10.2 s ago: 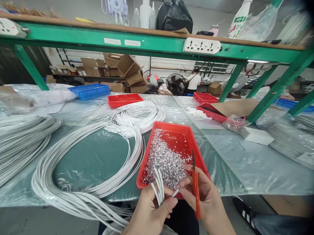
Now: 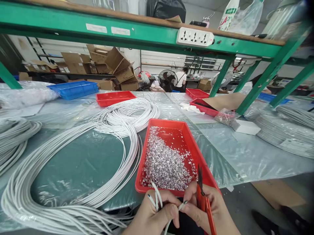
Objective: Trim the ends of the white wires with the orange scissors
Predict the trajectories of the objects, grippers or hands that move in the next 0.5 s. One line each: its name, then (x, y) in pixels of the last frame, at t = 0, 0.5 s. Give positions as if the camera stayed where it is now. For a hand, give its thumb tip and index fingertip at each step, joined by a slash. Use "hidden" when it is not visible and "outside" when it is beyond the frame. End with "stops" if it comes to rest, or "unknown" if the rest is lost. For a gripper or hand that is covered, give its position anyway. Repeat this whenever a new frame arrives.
left hand: (180, 204)/(184, 216) (181, 200)/(178, 206)

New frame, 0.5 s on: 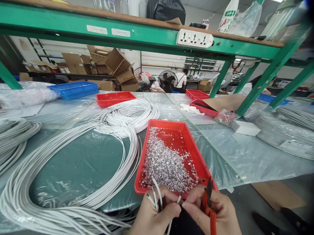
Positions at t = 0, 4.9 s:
left hand: (180, 202)/(178, 207) (176, 197)/(176, 204)

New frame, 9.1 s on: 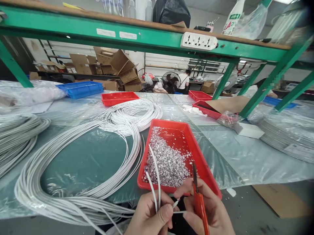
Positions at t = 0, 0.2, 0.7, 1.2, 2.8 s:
orange-handled scissors: (199, 199) (193, 194) (193, 190) hidden (203, 174)
coiled bundle of white wires: (82, 202) (83, 201) (83, 203) (83, 203) (85, 193)
left hand: (174, 205)/(172, 212) (180, 218)/(175, 224) (178, 203)/(173, 213) (184, 211)/(177, 222) (173, 187)/(174, 200)
right hand: (185, 208)/(185, 183) (184, 207)/(179, 189) (185, 197)/(179, 178) unknown

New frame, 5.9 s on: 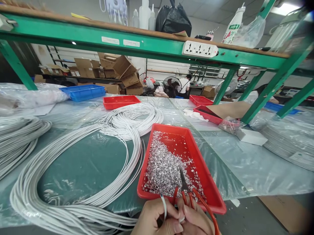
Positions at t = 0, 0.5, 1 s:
left hand: (182, 223)/(177, 225) (178, 214)/(170, 216) (186, 226)/(176, 229)
right hand: (183, 205)/(178, 216) (182, 198)/(176, 210) (182, 205)/(186, 223)

